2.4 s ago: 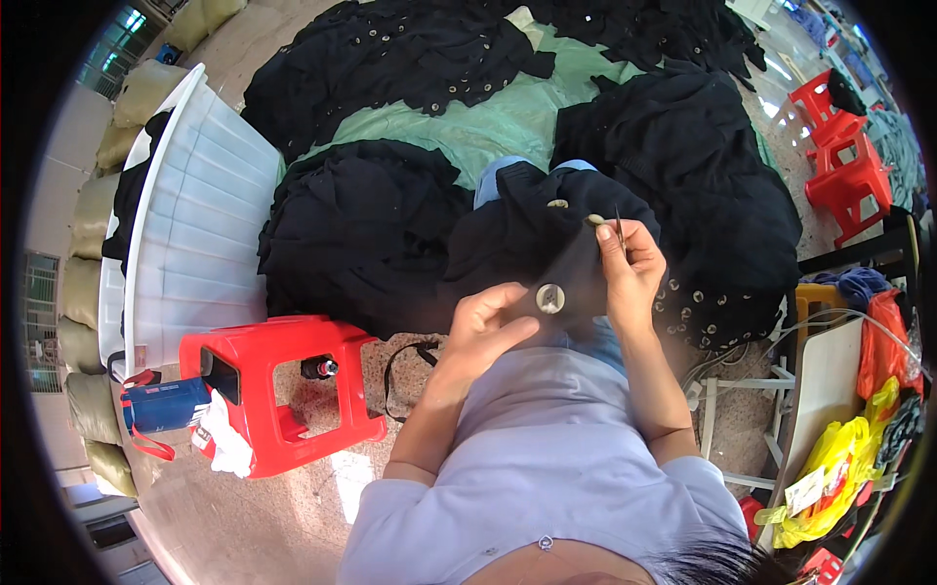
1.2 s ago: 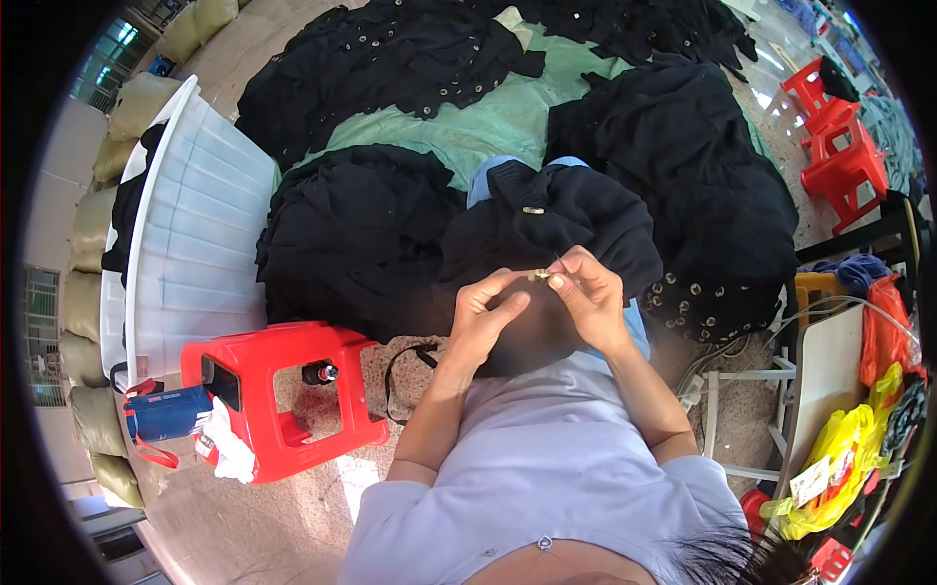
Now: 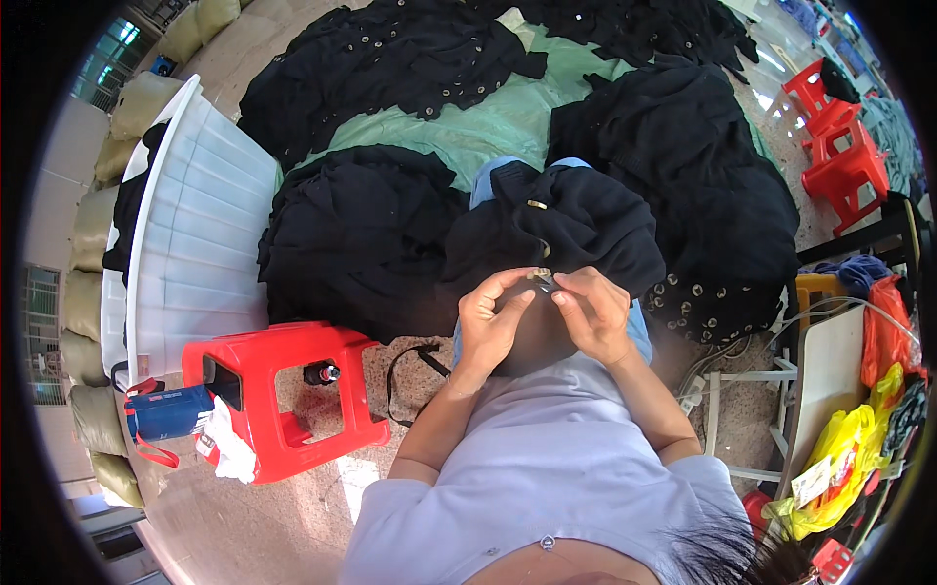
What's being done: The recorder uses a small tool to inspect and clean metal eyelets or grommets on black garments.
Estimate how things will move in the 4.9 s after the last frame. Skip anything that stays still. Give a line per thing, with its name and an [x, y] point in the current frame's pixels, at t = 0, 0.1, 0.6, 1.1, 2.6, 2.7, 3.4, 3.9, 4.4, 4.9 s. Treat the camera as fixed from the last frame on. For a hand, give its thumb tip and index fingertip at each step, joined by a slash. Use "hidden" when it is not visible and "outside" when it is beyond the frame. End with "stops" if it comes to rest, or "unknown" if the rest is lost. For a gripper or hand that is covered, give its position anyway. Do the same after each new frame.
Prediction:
small metal thread snips: [550, 287] [550, 287] [559, 283] [569, 271] [566, 286] [566, 286] [577, 266] [556, 283] stops
right hand: [555, 293]/[564, 283] [555, 293]/[564, 283] [559, 287]/[565, 283] [555, 274]/[556, 267] [566, 286]/[556, 261] [566, 285]/[556, 262] [552, 279]/[552, 272] [563, 284]/[567, 279] stops

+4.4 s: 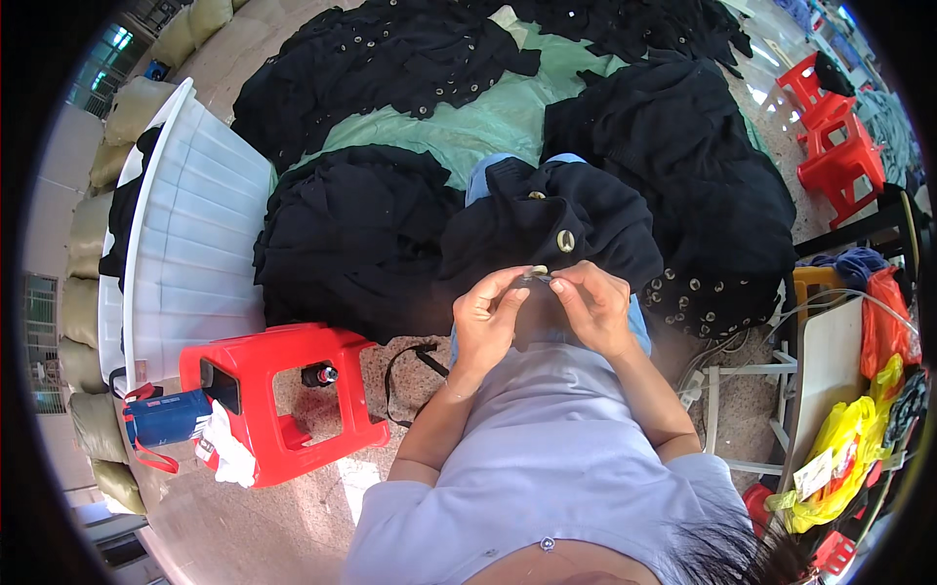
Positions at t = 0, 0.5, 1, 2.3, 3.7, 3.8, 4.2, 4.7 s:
small metal thread snips: [549, 279] [549, 281] [542, 282] [580, 256] [562, 274] [567, 267] [568, 265] [550, 270]
right hand: [553, 282]/[559, 278] [554, 283]/[563, 277] [550, 285]/[559, 279] [572, 265]/[573, 248] [556, 278]/[552, 269] [552, 274]/[551, 270] [547, 270]/[548, 269] [562, 269]/[561, 261]

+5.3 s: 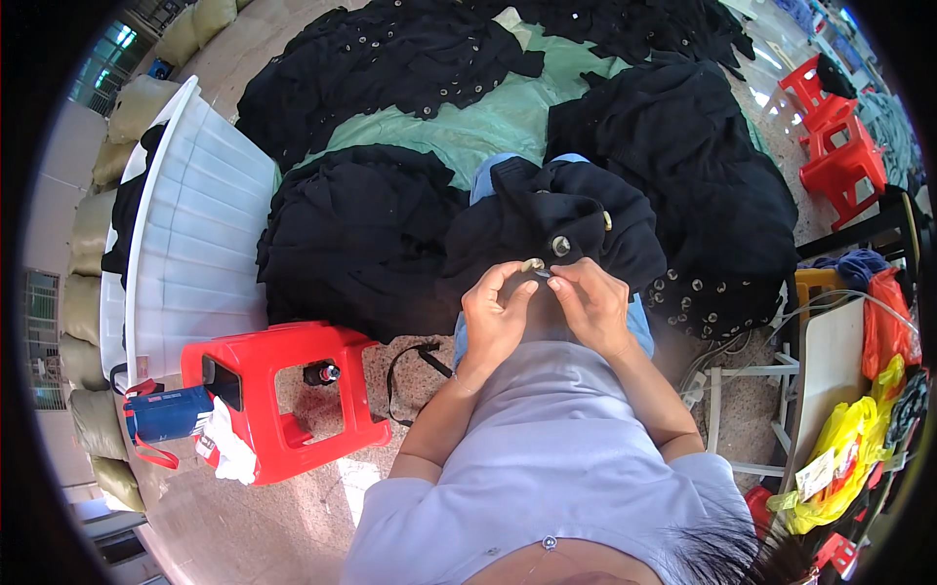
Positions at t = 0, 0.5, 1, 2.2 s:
black garment with buttons: [550, 234] [550, 235] [550, 234] [566, 249]
left hand: [530, 283]/[525, 266] [530, 283]/[523, 268] [529, 284]/[523, 269] [508, 238]/[511, 234]
right hand: [552, 280]/[559, 272] [551, 284]/[561, 276] [552, 283]/[562, 274] [624, 215]/[620, 214]

